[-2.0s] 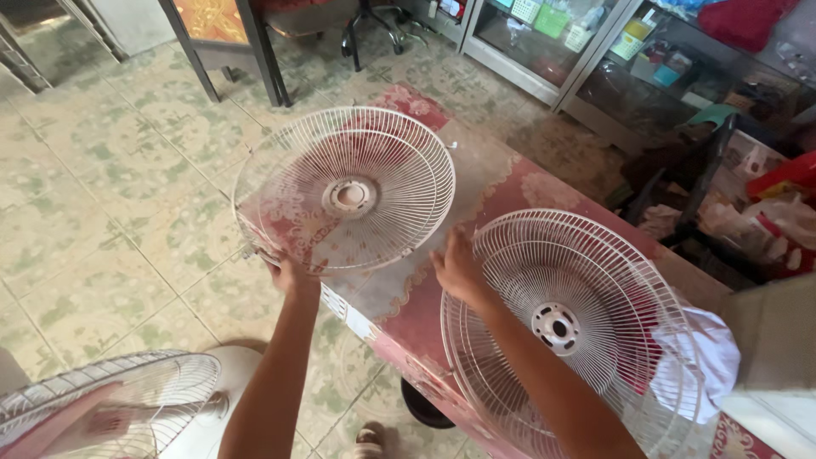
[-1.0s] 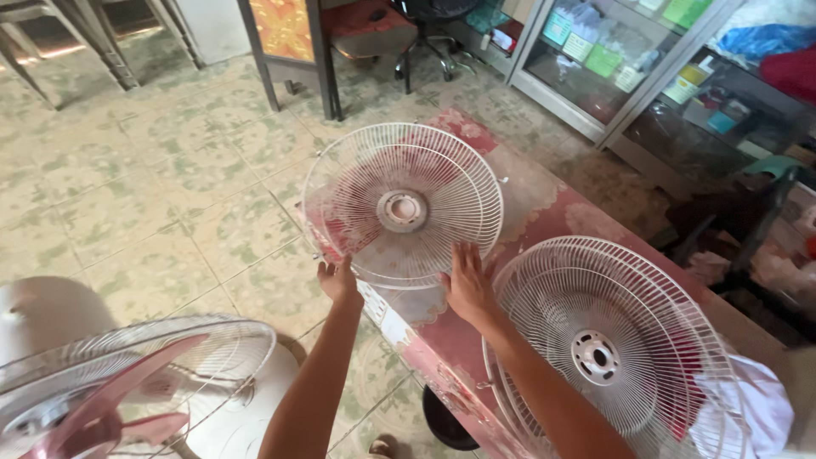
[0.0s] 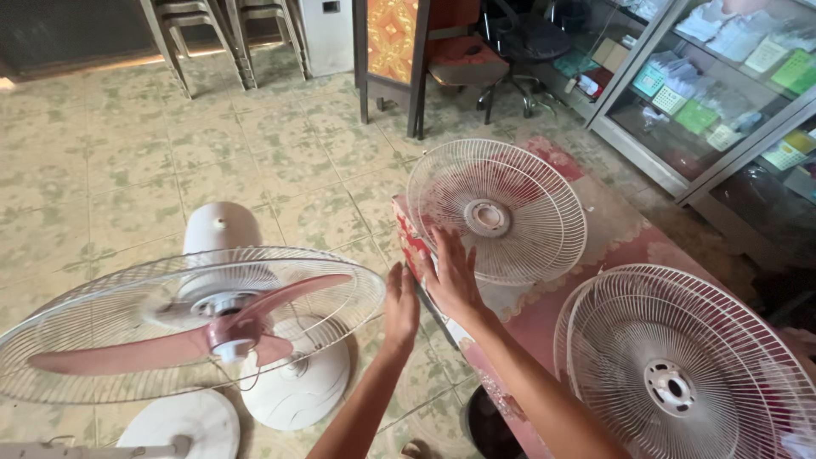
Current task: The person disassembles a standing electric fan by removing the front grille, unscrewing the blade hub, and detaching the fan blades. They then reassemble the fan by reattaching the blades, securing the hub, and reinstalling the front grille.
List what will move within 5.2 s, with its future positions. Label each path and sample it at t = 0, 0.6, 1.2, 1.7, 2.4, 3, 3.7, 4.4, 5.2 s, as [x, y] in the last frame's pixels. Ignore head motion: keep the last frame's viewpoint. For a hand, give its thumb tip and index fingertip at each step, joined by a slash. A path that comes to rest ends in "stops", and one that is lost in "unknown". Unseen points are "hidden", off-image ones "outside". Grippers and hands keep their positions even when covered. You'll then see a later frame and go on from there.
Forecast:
white blade hub cap: [232, 351] [232, 351] [232, 351] [232, 351] [232, 351] [232, 351] [232, 351] [260, 347] [286, 343]
pink three-blade fan propeller: [232, 334] [232, 334] [257, 328] [234, 359] [234, 359] [258, 342] [261, 342] [267, 330] [275, 322]
left hand: [405, 270]/[398, 262] [369, 314]/[380, 298] [249, 342]/[259, 319] [199, 367]/[169, 340] [196, 362]/[181, 332] [234, 344]/[243, 321] [270, 336]/[267, 311] [279, 322]/[277, 301] [257, 313]/[257, 316]
right hand: [422, 257]/[436, 228] [411, 271]/[422, 239] [349, 302]/[376, 251] [297, 346]/[323, 288] [262, 367]/[293, 307] [294, 355]/[332, 301] [296, 345]/[326, 296] [301, 335]/[329, 285] [302, 324]/[325, 293]

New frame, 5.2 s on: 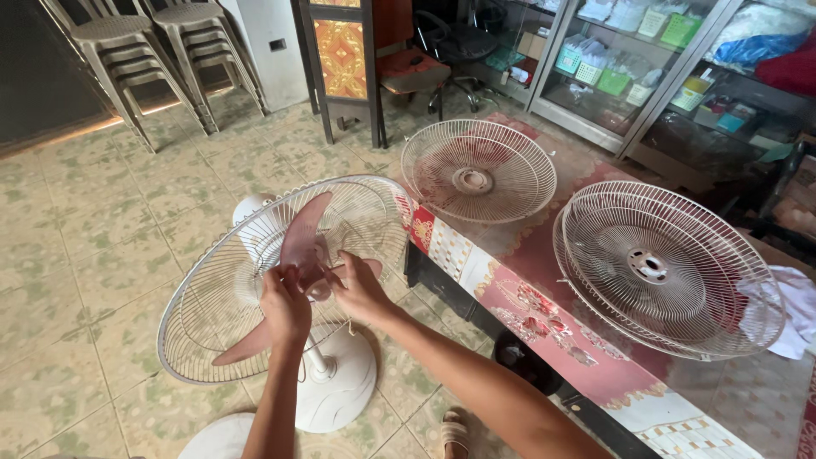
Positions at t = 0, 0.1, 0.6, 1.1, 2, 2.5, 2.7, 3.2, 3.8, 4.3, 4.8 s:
white blade hub cap: [319, 291] [318, 290] [311, 288] [313, 289] [288, 288] [287, 292] [288, 290] [288, 290] [294, 287] [296, 289] [302, 287]
pink three-blade fan propeller: [307, 270] [305, 270] [295, 271] [293, 276] [282, 276] [281, 277] [281, 276] [282, 277] [285, 273] [286, 276] [293, 274]
left hand: [289, 269]/[288, 275] [286, 272]/[286, 274] [277, 271]/[279, 281] [274, 279]/[275, 277] [258, 290]/[256, 285] [250, 289]/[258, 285] [250, 291]/[258, 288] [251, 293]/[256, 290] [254, 291]/[258, 291] [259, 285]/[263, 285] [268, 283]/[272, 285]
right hand: [328, 274]/[340, 247] [326, 274]/[340, 249] [312, 288]/[311, 290] [309, 290]/[314, 306] [278, 297]/[304, 305] [280, 303]/[306, 302] [282, 306]/[305, 301] [278, 305]/[290, 301] [304, 292]/[294, 302] [284, 292]/[300, 302] [286, 294]/[301, 304]

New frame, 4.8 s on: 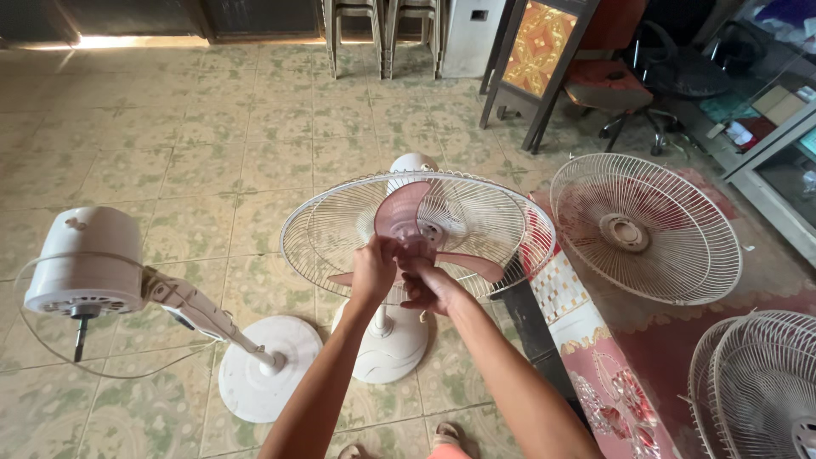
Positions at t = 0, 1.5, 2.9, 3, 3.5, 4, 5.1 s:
left hand: [390, 243]/[392, 246] [404, 247]/[401, 253] [397, 251]/[399, 259] [397, 251]/[399, 261] [394, 248]/[395, 259] [389, 253]/[393, 264] [412, 267]/[417, 278]
right hand: [399, 260]/[407, 275] [421, 267]/[420, 277] [414, 277]/[435, 280] [417, 274]/[436, 279] [427, 265]/[432, 280] [411, 275]/[433, 272] [420, 272]/[433, 276]

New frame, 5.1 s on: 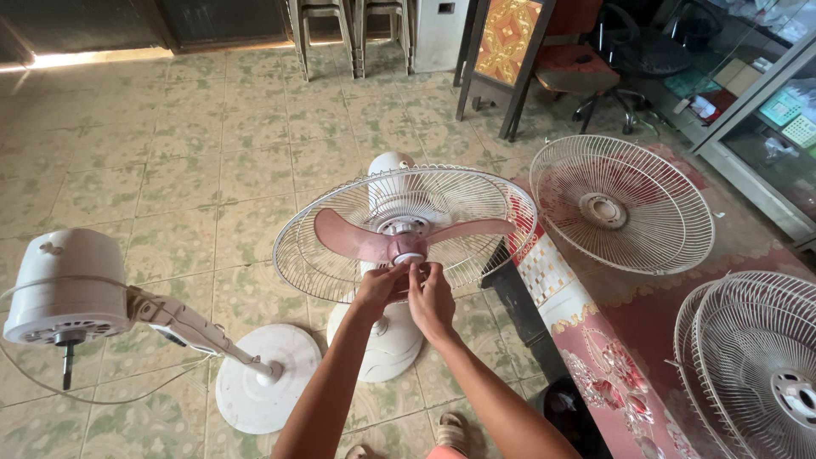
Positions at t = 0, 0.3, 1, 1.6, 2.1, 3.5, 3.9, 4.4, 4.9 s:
left hand: [404, 262]/[409, 272] [408, 262]/[406, 271] [397, 254]/[375, 257] [409, 246]/[394, 237] [392, 243]/[392, 240] [390, 246]/[390, 244] [386, 252]/[386, 251] stops
right hand: [412, 266]/[425, 269] [415, 268]/[425, 270] [405, 265]/[424, 261] [402, 260]/[418, 271] [404, 264]/[422, 262] [413, 259]/[409, 274] [415, 264]/[394, 264] [406, 265]/[421, 265] [425, 266]/[397, 273]

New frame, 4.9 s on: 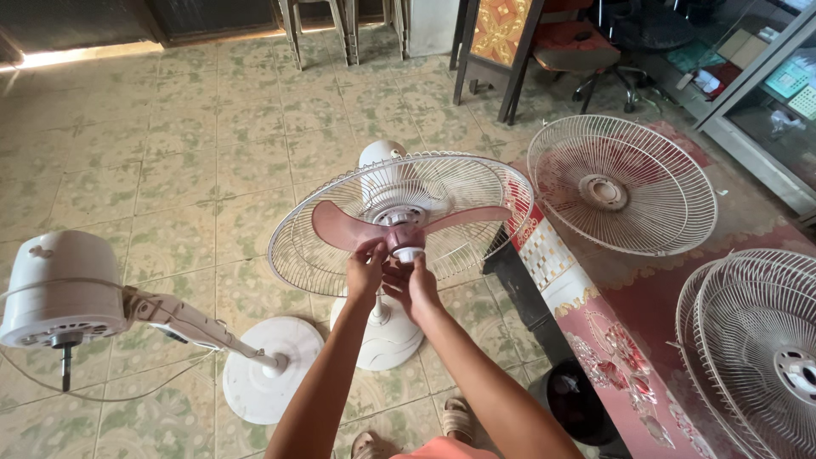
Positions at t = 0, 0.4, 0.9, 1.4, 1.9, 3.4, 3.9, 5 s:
white blade hub cap: [408, 255] [407, 255] [409, 255] [410, 258] [454, 258] [620, 202] [603, 201] [605, 204]
left hand: [382, 246]/[385, 241] [383, 244]/[385, 240] [382, 246]/[385, 241] [381, 247]/[387, 246] [383, 268]/[392, 273] [553, 220]/[554, 221] [538, 216]/[537, 217] [567, 251]/[564, 242]
right hand: [422, 255]/[395, 262] [431, 259]/[390, 267] [406, 254]/[400, 259] [418, 255]/[400, 266] [460, 257]/[453, 266] [617, 202]/[631, 192] [604, 203]/[610, 195] [579, 224]/[596, 204]

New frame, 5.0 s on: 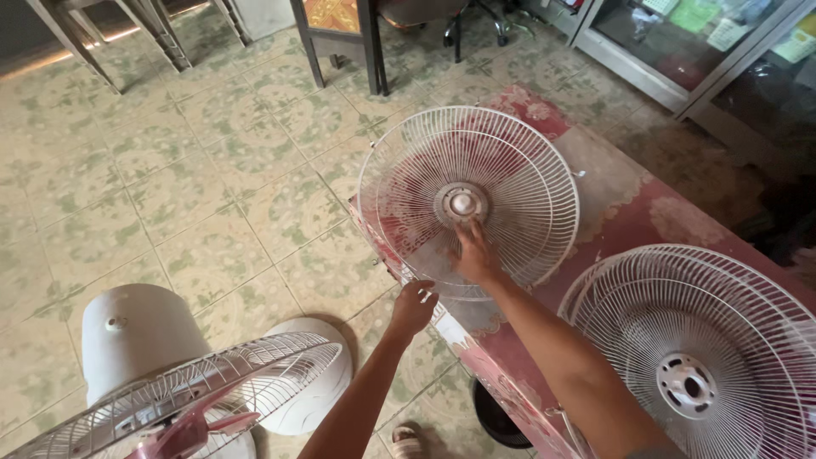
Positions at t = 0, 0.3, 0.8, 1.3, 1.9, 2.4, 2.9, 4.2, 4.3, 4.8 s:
left hand: [436, 294]/[432, 280] [446, 302]/[442, 287] [451, 310]/[438, 287] [442, 314]/[429, 290] [447, 321]/[432, 296] [413, 329]/[406, 308] [321, 390]/[317, 362] [128, 455]/[85, 443] outside/[68, 450] outside
right hand: [444, 252]/[457, 221] [454, 267]/[482, 234] [450, 286]/[467, 262] [440, 301]/[460, 272] [444, 310]/[465, 281] [419, 311]/[434, 274] [343, 348]/[344, 328] outside/[185, 433] outside/[199, 425] [220, 411]/[253, 369]

